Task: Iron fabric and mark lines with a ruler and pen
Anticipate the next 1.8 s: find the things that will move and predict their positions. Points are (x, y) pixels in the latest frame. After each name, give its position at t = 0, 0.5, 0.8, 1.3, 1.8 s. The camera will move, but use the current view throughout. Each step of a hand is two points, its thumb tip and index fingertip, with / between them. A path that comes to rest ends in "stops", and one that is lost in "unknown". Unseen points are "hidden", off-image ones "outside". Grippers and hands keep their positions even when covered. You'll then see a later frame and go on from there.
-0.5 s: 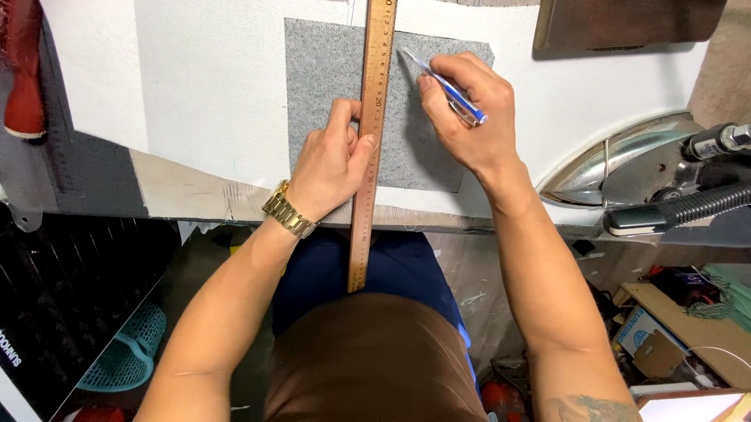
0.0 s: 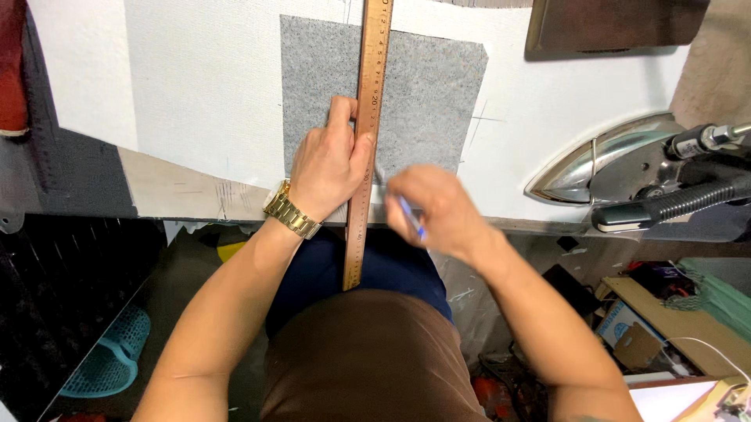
wooden ruler: (367, 121) (356, 117) (296, 120) (331, 129) (331, 129)
blue and white pen: (401, 205) (467, 40) (462, 243) (399, 236) (336, 188)
left hand: (362, 137)/(360, 115) (349, 142)/(348, 118) (289, 168)/(286, 137) (416, 245)/(427, 223) (350, 192)/(344, 191)
right hand: (387, 184)/(388, 182) (436, 32)/(425, 13) (451, 229)/(446, 215) (398, 250)/(408, 237) (634, 209)/(683, 210)

